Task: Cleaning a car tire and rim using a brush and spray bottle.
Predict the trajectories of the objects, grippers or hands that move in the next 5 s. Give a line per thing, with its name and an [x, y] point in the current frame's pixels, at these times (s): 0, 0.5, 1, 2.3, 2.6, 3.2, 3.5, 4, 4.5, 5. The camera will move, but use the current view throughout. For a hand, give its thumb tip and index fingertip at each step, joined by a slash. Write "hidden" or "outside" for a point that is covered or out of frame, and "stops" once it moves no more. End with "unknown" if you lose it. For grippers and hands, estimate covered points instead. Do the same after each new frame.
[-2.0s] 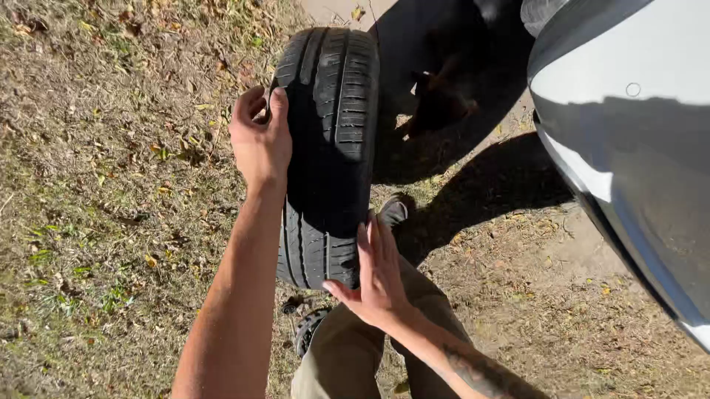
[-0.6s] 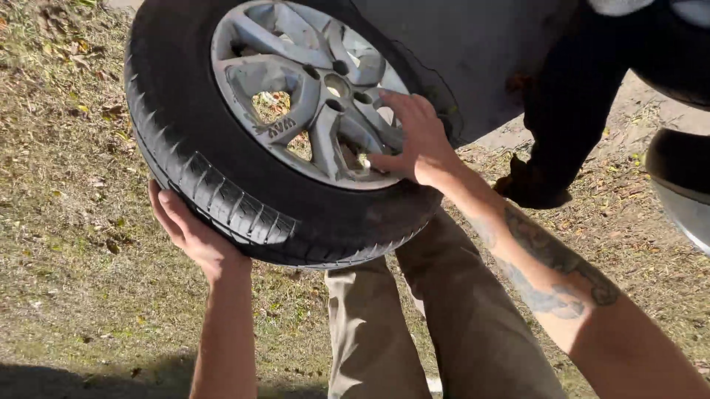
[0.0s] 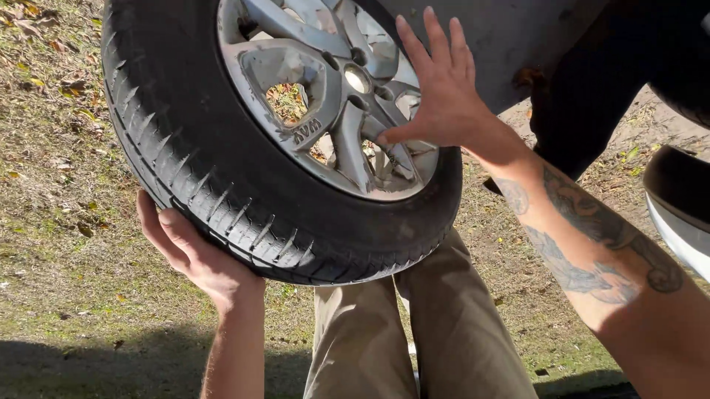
car wheel with black tire and silver rim: [283, 122] [291, 140] [296, 142] [314, 146] [302, 153] [266, 90] outside hidden hidden hidden
left hand: [163, 225]/[147, 190] [170, 220]/[152, 186] [170, 225]/[155, 192] [174, 221]/[168, 186] [189, 212]/[162, 188] [351, 222]/[231, 154] [388, 125]/outside unknown
right hand: [387, 143]/[399, 26] [442, 197]/[407, 172] [435, 170]/[397, 156] [436, 229]/[431, 190] [381, 266]/[384, 255] [361, 142]/[423, 22] unknown

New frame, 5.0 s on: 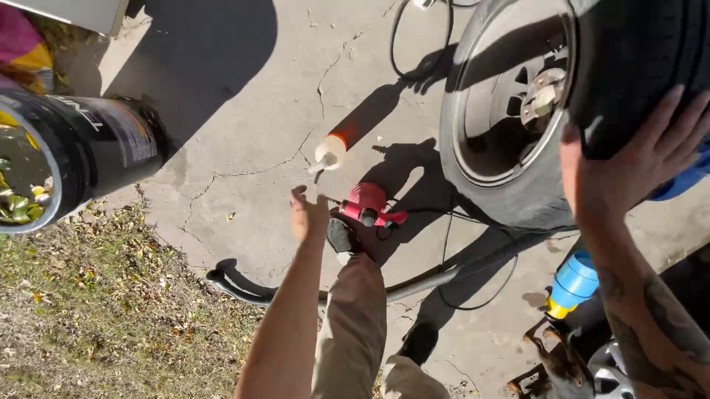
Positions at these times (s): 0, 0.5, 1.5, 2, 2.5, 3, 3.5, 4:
car wheel with black tire and silver rim: [577, 105] [539, 110] outside outside outside hidden hidden hidden
translucent spray bottle with orange base: [333, 147] [327, 149] outside outside outside hidden hidden hidden
left hand: [322, 196]/[303, 188] [338, 168]/[301, 155] [517, 32]/[497, 17] outside outside unknown
right hand: [570, 126]/[673, 91] [639, 120]/[626, 116] outside outside outside unknown

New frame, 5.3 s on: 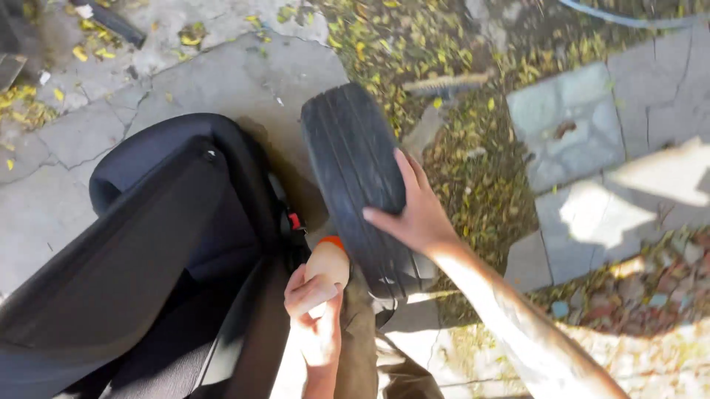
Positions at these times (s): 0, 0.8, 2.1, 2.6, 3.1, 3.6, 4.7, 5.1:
car wheel with black tire and silver rim: [364, 191] outside outside outside outside outside outside outside
translucent spray bottle with orange base: [325, 272] outside outside outside outside outside hidden hidden
left hand: [341, 293]/[321, 286] [263, 85]/[232, 72] outside outside outside outside outside unknown
right hand: [369, 216]/[400, 153] outside outside outside outside outside outside unknown

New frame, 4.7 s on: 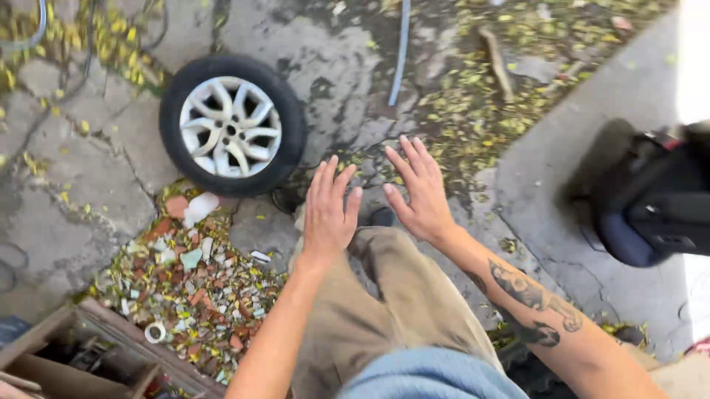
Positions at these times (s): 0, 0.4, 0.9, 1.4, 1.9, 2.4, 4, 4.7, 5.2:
left hand: [360, 189]/[354, 165] [657, 181]/[676, 146] outside outside outside outside outside outside outside
right hand: [386, 188]/[386, 150] [672, 182]/outside outside outside outside outside outside unknown

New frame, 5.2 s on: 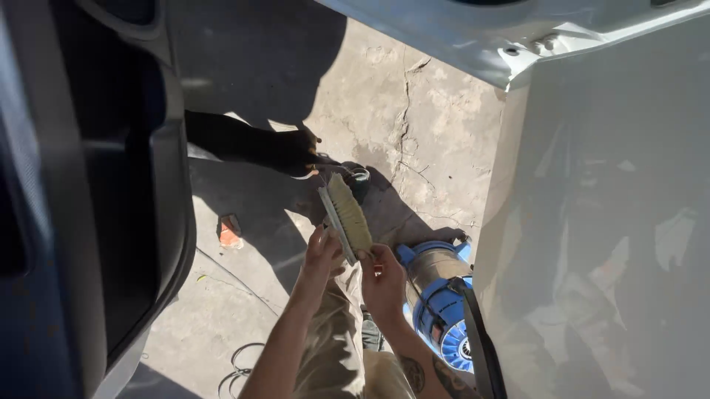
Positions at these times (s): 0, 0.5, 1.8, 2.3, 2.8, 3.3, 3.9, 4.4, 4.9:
white scrub brush with pale bristles: [345, 217] outside hidden hidden outside outside outside outside outside
left hand: [341, 220]/[327, 217] outside unknown
right hand: [362, 246]/[364, 245] outside unknown

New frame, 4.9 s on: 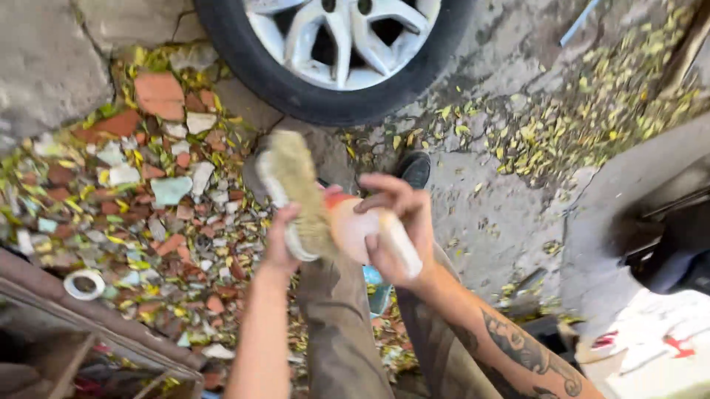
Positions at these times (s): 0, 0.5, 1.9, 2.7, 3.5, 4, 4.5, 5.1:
translucent spray bottle with orange base: [364, 231] [443, 172] [482, 70] [412, 19] [327, 36] [313, 89] [342, 145] [383, 173]
white scrub brush with pale bristles: [293, 194] [378, 196] [396, 162] [377, 153] [313, 169] [298, 181] [293, 188] [298, 191]
left hand: [297, 200]/[320, 183] [390, 195]/[372, 186] [406, 167]/[384, 150] [383, 160]/[369, 143] [324, 173]/[311, 163] [305, 184]/[294, 173] [298, 176]/[290, 182] [305, 187]/[296, 181]
right hand: [370, 238]/[392, 215] [454, 138]/[456, 155] [508, 5]/[510, 11] outside outside [280, 43]/[295, 58] [315, 116]/[335, 125] [368, 170]/[386, 176]

